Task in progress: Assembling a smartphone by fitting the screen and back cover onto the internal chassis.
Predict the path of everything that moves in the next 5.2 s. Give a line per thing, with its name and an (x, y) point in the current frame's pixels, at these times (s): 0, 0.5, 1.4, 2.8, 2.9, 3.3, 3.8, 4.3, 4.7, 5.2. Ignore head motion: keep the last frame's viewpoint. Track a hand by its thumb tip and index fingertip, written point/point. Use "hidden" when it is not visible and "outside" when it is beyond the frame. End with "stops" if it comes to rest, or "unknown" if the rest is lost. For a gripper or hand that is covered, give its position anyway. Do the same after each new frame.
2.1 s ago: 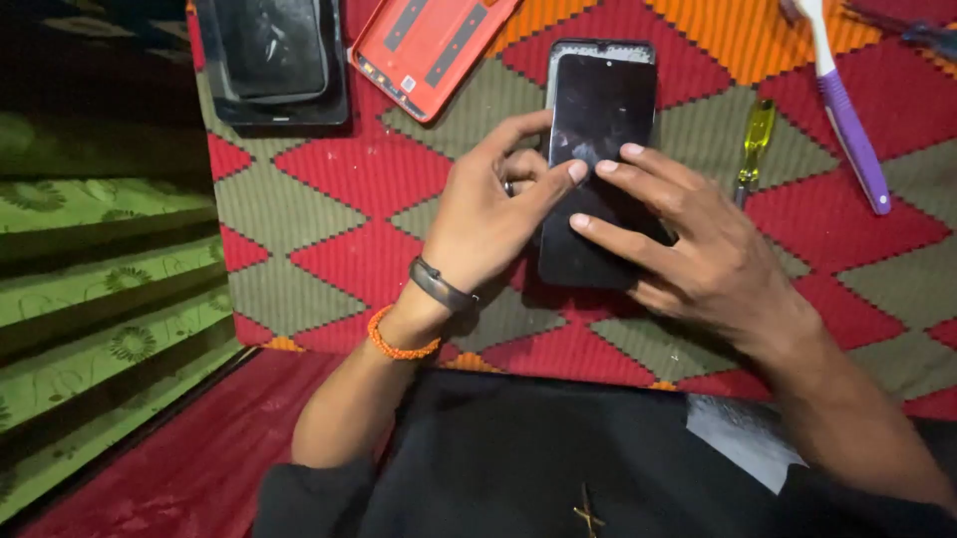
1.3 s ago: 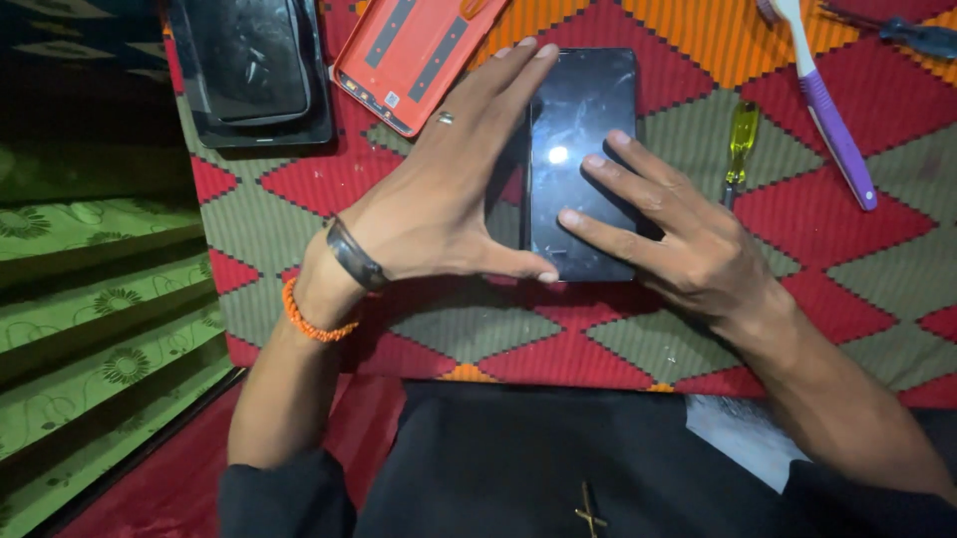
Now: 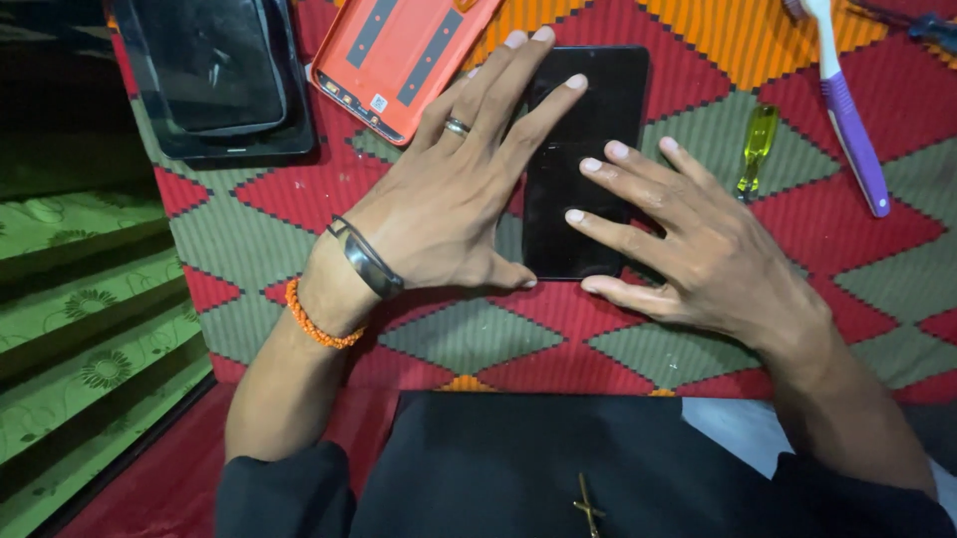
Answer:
black smartphone (screen and chassis): (585, 164) (584, 164) (618, 175) (603, 247) (604, 247) (607, 188) (618, 142) (644, 99) (645, 61) (654, 84)
left hand: (530, 297)/(579, 84) (535, 282)/(592, 83) (576, 174)/(575, 138) (585, 190)/(571, 211) (590, 193)/(576, 218) (579, 179)/(578, 164) (579, 185)/(579, 159) (597, 191)/(585, 165) (596, 204)/(575, 208) (601, 225)/(592, 206)
right hand: (584, 284)/(574, 216) (589, 276)/(586, 217) (650, 176)/(648, 161) (678, 180)/(633, 201) (674, 181)/(632, 208) (652, 197)/(639, 245) (653, 195)/(639, 201) (638, 200)/(625, 151) (606, 227)/(614, 186) (648, 199)/(634, 197)

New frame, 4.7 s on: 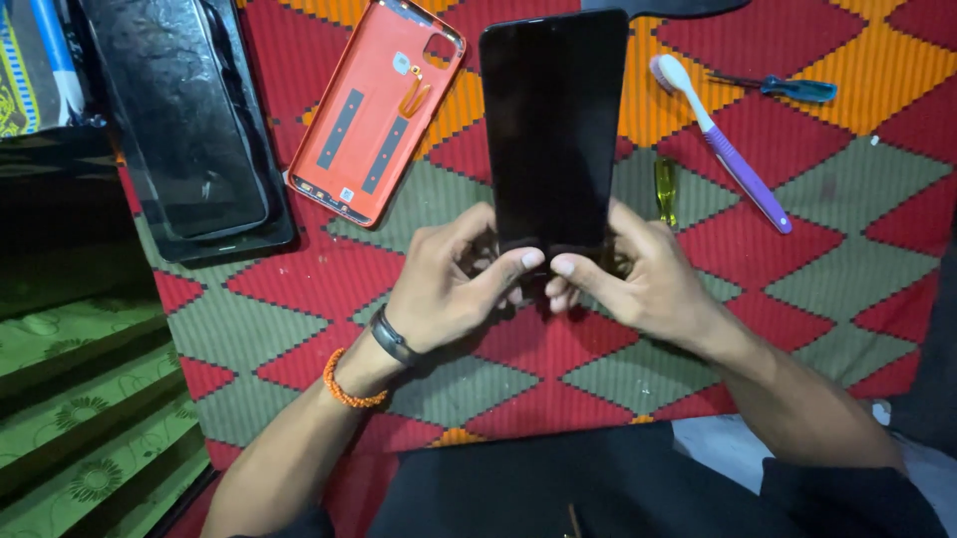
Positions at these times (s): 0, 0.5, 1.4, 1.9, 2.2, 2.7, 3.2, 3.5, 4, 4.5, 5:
black smartphone (screen and chassis): (553, 142) (566, 157) (562, 270) (555, 295) (546, 309) (548, 290) (558, 260) (555, 246) (562, 220) (573, 204) (566, 188)
left hand: (536, 256)/(519, 261) (543, 272)/(532, 257) (533, 266)/(518, 280) (532, 267)/(518, 276) (532, 260)/(520, 282) (523, 246)/(531, 249) (537, 259)/(530, 256) (533, 264)/(525, 253) (542, 272)/(527, 240) (540, 278)/(529, 240) (528, 257)/(522, 200)
right hand: (550, 273)/(551, 239) (583, 246)/(574, 245) (604, 233)/(585, 260) (594, 234)/(583, 269) (590, 242)/(580, 277) (601, 230)/(574, 262) (605, 236)/(586, 269) (590, 241)/(581, 256) (603, 231)/(590, 258) (626, 224)/(603, 250) (587, 234)/(573, 228)

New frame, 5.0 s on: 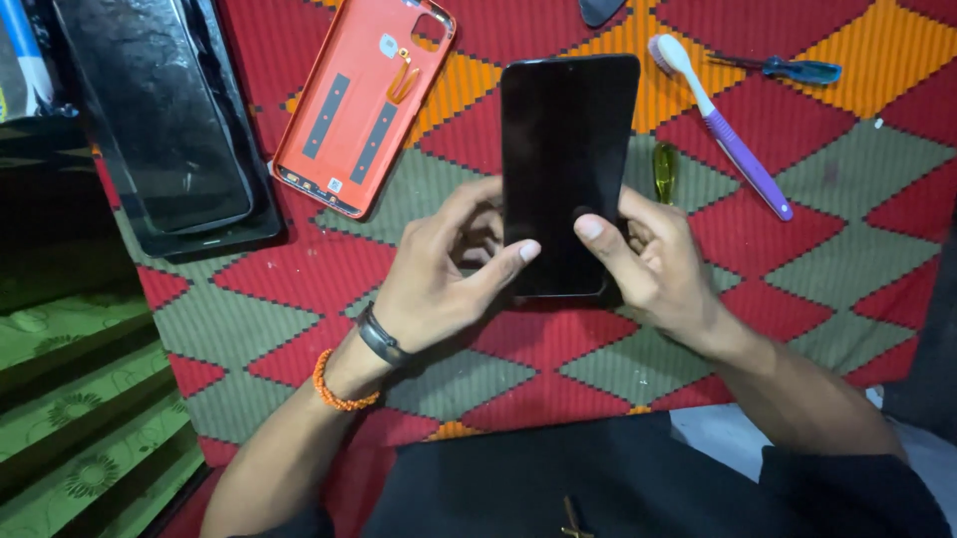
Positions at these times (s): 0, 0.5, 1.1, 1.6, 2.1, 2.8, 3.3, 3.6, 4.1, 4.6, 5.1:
black smartphone (screen and chassis): (564, 176) (543, 181) (537, 192) (539, 197) (537, 197) (542, 199) (540, 202) (540, 183) (548, 158) (543, 164) (555, 165)
left hand: (524, 249)/(518, 189) (508, 240)/(491, 154) (512, 247)/(481, 153) (512, 252)/(482, 157) (510, 254)/(485, 159) (505, 242)/(484, 154) (501, 233)/(494, 171) (495, 222)/(488, 153) (530, 263)/(538, 210) (510, 235)/(519, 227) (517, 237)/(524, 213)
right hand: (586, 224)/(571, 217) (580, 220)/(589, 162) (575, 225)/(582, 167) (575, 228)/(585, 168) (571, 233)/(585, 158) (572, 235)/(594, 142) (584, 216)/(583, 140) (578, 253)/(584, 125) (581, 241)/(580, 141) (555, 257)/(569, 168) (590, 232)/(583, 180)

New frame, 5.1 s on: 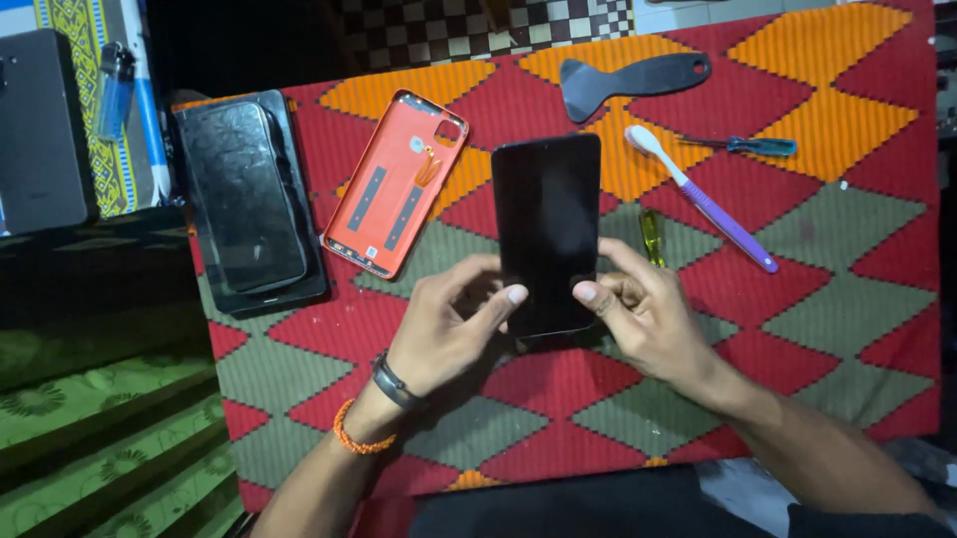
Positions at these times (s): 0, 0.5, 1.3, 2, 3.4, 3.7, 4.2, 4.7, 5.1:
black smartphone (screen and chassis): (547, 235) (502, 309) (565, 273) (532, 250) (536, 267) stops
left hand: (517, 294)/(522, 274) (462, 261)/(468, 252) (561, 327)/(549, 245) (510, 283)/(499, 217) (499, 285)/(488, 228) (500, 285)/(489, 230) (501, 286)/(489, 228) (503, 288)/(491, 234) (498, 290)/(489, 242)
right hand: (583, 289)/(574, 246) (546, 348)/(539, 320) (553, 317)/(575, 270) (568, 287)/(577, 229) (571, 282)/(574, 231) (561, 292)/(566, 238) (563, 289)/(569, 230) (562, 298)/(570, 239) (586, 289)/(581, 227)

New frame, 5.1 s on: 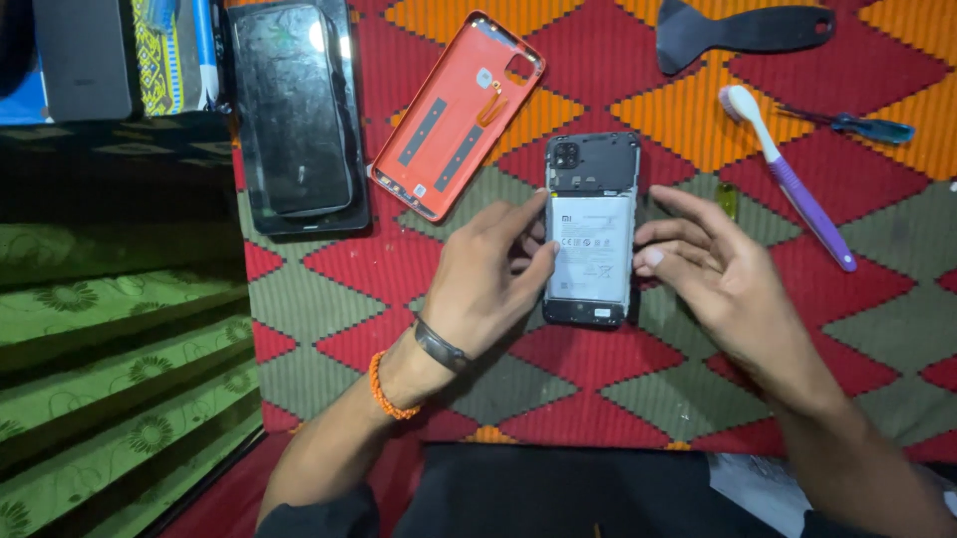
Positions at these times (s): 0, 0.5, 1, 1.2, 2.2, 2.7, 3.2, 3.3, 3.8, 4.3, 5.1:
black smartphone (screen and chassis): (589, 229) (593, 231) (612, 250) (608, 259) (666, 281) (626, 263) (611, 260) (611, 266) (604, 238) (602, 232) (587, 239)
left hand: (551, 247)/(549, 193) (566, 240)/(560, 208) (589, 257)/(576, 241) (587, 264)/(575, 256) (619, 325)/(629, 315) (590, 269)/(593, 241) (578, 245)/(571, 244) (577, 242)/(568, 253) (557, 232)/(552, 167) (613, 279)/(611, 230) (560, 234)/(565, 215)
right hand: (648, 258)/(650, 191) (627, 266)/(641, 219) (639, 267)/(645, 246) (636, 275)/(643, 259) (707, 251)/(644, 236) (655, 249)/(671, 237) (646, 257)/(651, 299) (647, 261)/(644, 296) (642, 237)/(635, 218) (632, 260)/(630, 221) (673, 225)/(668, 206)

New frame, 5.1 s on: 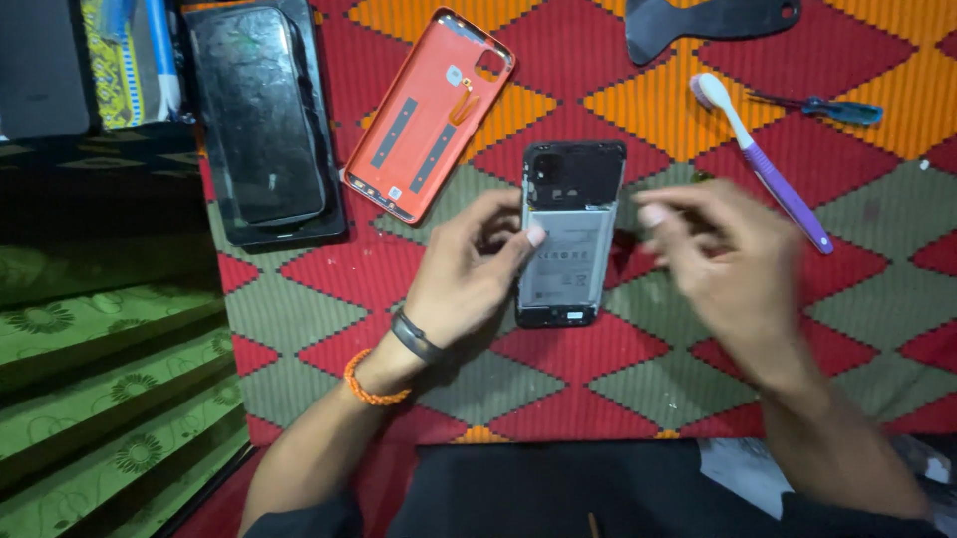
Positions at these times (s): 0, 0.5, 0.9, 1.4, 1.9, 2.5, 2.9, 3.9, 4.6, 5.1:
orange phone back cover: (428, 115) (428, 115) (428, 115) (428, 115) (428, 115) (428, 115) (428, 115) (481, 149) (576, 231) (573, 236)
yellow-handled screwdriver: (701, 178) (688, 201) (634, 176) (688, 139) (823, 168) stops
blue-handled screwdriver: (818, 108) (818, 108) (818, 108) (818, 108) (818, 108) (605, 146) (503, 165) hidden (510, 166) (510, 166)
orange rubber band: (464, 106) (464, 106) (464, 106) (464, 106) (464, 106) (464, 106) (464, 106) (665, 151) hidden hidden
left hand: (538, 231)/(542, 211) (535, 230)/(537, 208) (544, 235)/(547, 209) (539, 231)/(538, 192) (541, 230)/(542, 189) (540, 232)/(537, 193) (542, 230)/(528, 176) (441, 202)/(496, 146) (546, 245)/(509, 257) (536, 230)/(516, 217)
right hand: (650, 216)/(645, 198) (673, 253)/(713, 216) (644, 194)/(641, 159) (704, 158)/(715, 125) (866, 144)/(900, 107) (620, 172)/(620, 153) (612, 174)/(620, 124) (667, 172)/(668, 130) (619, 228)/(622, 190) (612, 217)/(628, 194)

